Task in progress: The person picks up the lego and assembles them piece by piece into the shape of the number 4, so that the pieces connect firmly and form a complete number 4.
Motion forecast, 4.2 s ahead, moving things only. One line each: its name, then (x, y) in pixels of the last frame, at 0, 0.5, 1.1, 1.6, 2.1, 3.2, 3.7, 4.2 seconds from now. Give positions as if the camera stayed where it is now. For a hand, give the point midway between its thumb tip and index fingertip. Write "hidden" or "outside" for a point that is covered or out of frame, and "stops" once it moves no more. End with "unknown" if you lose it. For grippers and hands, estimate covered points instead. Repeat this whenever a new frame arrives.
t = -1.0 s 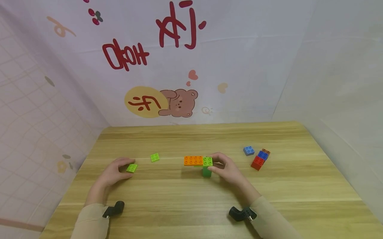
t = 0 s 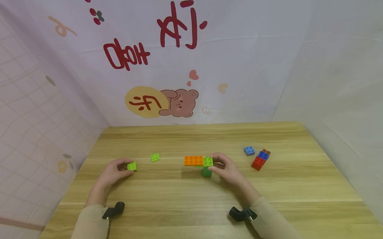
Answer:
lime green square lego plate: (132, 166) (146, 166) (169, 166) (181, 166) hidden hidden hidden hidden
left hand: (133, 168) (148, 167) (170, 169) (184, 167) (190, 165) (193, 162) stops

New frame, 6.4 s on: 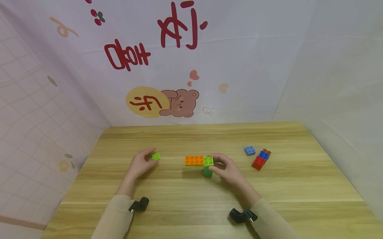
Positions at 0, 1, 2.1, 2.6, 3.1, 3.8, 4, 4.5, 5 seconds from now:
lime green square lego plate: (156, 157) (157, 158) (170, 151) (184, 149) (199, 151) (209, 158) stops
left hand: (156, 156) (156, 158) (171, 152) (185, 150) (201, 153) (211, 160) stops

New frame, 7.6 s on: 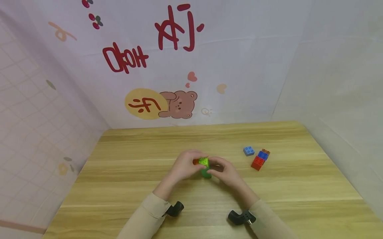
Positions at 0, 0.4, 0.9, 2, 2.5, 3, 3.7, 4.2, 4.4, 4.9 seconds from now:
right hand: (208, 166) (209, 166) (209, 166) (210, 166) (225, 163) (254, 160) (266, 161) (264, 163) stops

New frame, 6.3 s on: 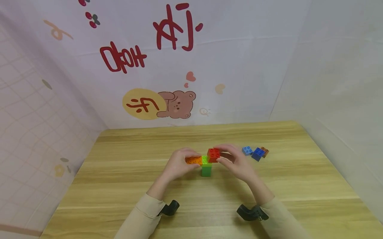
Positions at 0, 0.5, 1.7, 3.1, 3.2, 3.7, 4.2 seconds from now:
left hand: (201, 162) (201, 162) (202, 161) (202, 162) (202, 161) (199, 161) (190, 162)
right hand: (217, 155) (211, 155) stops

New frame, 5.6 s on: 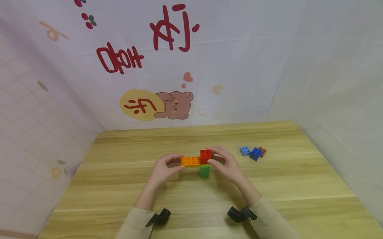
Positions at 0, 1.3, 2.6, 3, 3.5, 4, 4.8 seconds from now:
dark blue lego brick: (256, 154) (256, 154) (256, 155) (255, 155) (245, 152) (225, 148) (196, 151)
right hand: (208, 155) (253, 159) (257, 152) (256, 153) (246, 150) (228, 147) (197, 150)

